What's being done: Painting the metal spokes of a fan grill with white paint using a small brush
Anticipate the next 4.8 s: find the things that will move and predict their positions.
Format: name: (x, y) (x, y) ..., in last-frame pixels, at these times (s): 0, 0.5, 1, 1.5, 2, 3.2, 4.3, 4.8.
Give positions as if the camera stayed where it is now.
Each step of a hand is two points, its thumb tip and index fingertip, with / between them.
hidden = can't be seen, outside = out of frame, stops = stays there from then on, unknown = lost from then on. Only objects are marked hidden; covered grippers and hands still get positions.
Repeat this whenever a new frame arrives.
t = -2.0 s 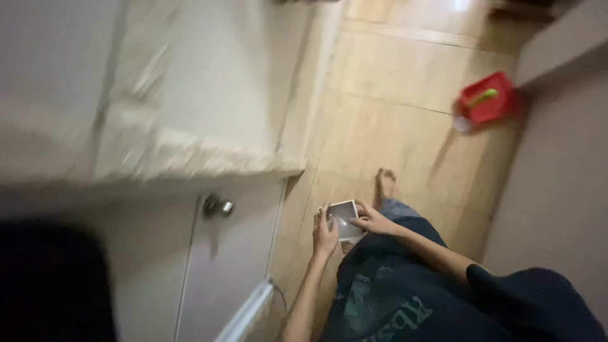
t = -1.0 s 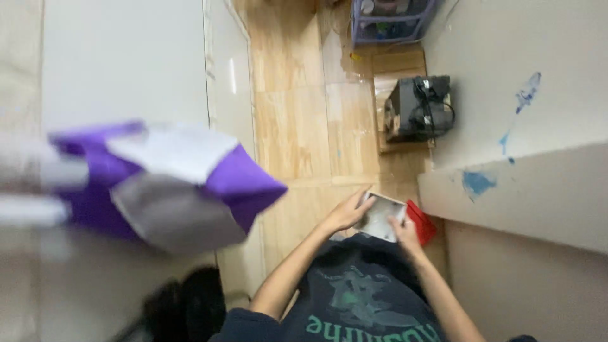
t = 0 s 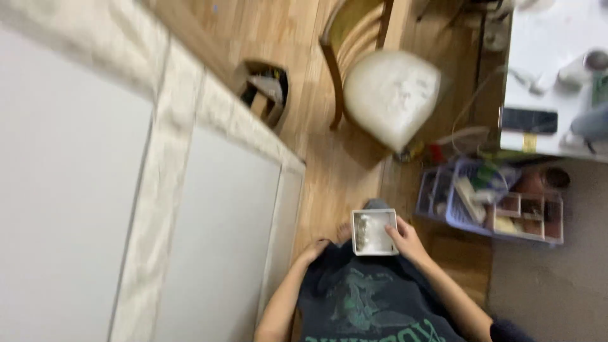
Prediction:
white square container: (374, 232) (352, 111) (333, 27) outside outside outside hidden hidden
left hand: (329, 239)/(332, 244) (318, 109)/(313, 114) (280, 80)/(279, 83) (275, 36)/(275, 43) outside outside outside outside
right hand: (386, 226)/(382, 222) (364, 103)/(361, 102) (346, 18)/(343, 22) outside outside outside unknown

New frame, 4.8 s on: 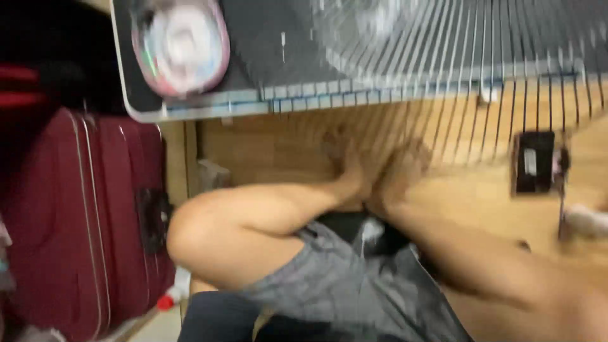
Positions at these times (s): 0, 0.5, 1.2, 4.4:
black folding table with white rim: (351, 48) (351, 48) (369, 57) outside
left hand: (229, 202)/(232, 201) (200, 165)/(205, 154) (147, 128)/(166, 111) (238, 83)/(110, 35)

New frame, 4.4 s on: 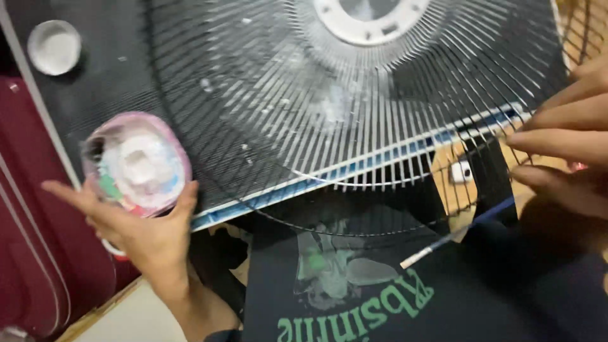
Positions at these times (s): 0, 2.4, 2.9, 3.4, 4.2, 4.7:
pink paint tub: (137, 165) (120, 171) (213, 179) (340, 136) (341, 144) (291, 159)
blue paintbrush: (461, 232) hidden hidden (334, 154) (342, 218) (446, 138)
left hand: (199, 177)/(50, 191) (176, 179)/(25, 195) (232, 255)/(84, 195) (304, 269)/(158, 150) (312, 271)/(173, 161) (293, 266)/(99, 171)

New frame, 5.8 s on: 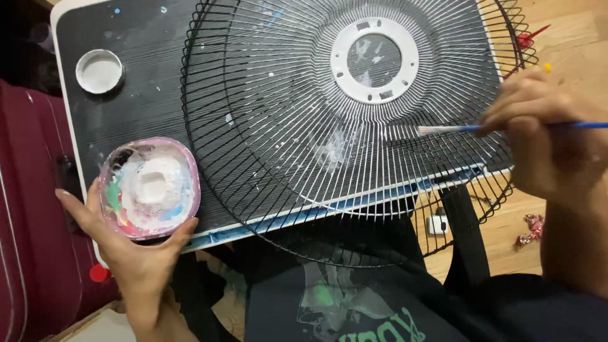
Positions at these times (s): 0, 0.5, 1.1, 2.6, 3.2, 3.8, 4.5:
blue paintbrush: (508, 127) (503, 137) (507, 150) (503, 85) (526, 127) (516, 146) (511, 178)
right hand: (518, 107)/(491, 126) (506, 115)/(488, 139) (490, 143)/(469, 149) (473, 80)/(456, 97) (530, 108)/(510, 133) (534, 116)/(535, 129) (500, 167)/(470, 179)

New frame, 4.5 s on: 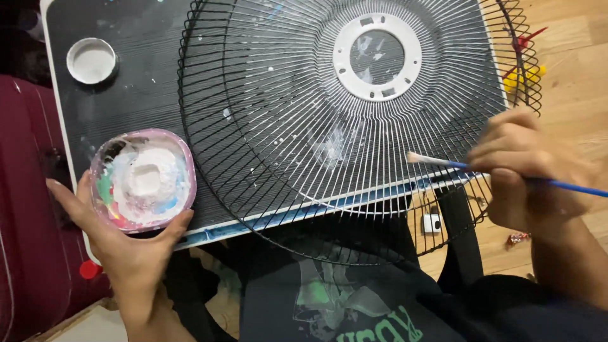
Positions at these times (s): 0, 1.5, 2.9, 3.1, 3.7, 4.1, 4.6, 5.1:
blue paintbrush: (508, 175) (446, 175) (446, 170) (483, 166) (439, 179) (480, 192) (433, 203) (487, 166)
right hand: (499, 163)/(467, 176) (394, 159)/(406, 156) (388, 162)/(398, 159) (433, 163)/(429, 159) (392, 170)/(409, 170) (420, 176)/(423, 175) (393, 186)/(413, 182) (467, 172)/(440, 162)

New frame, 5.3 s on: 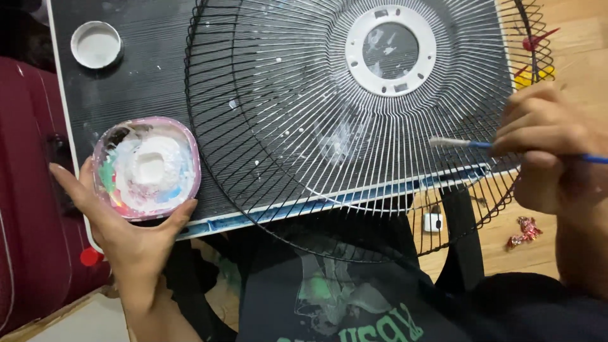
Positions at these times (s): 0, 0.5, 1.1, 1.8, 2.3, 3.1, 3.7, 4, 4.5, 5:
blue paintbrush: (521, 150) (518, 178) (531, 199) (530, 206) (550, 176) (545, 206) (555, 215) (558, 212) (561, 245) (520, 274)
right hand: (538, 151)/(488, 159) (517, 172)/(476, 178) (516, 186)/(497, 184) (510, 203)/(479, 201) (604, 186)/(545, 179) (554, 201)/(516, 200) (569, 211)/(525, 209) (579, 225)/(537, 208) (539, 250)/(525, 218) (485, 247)/(489, 227)

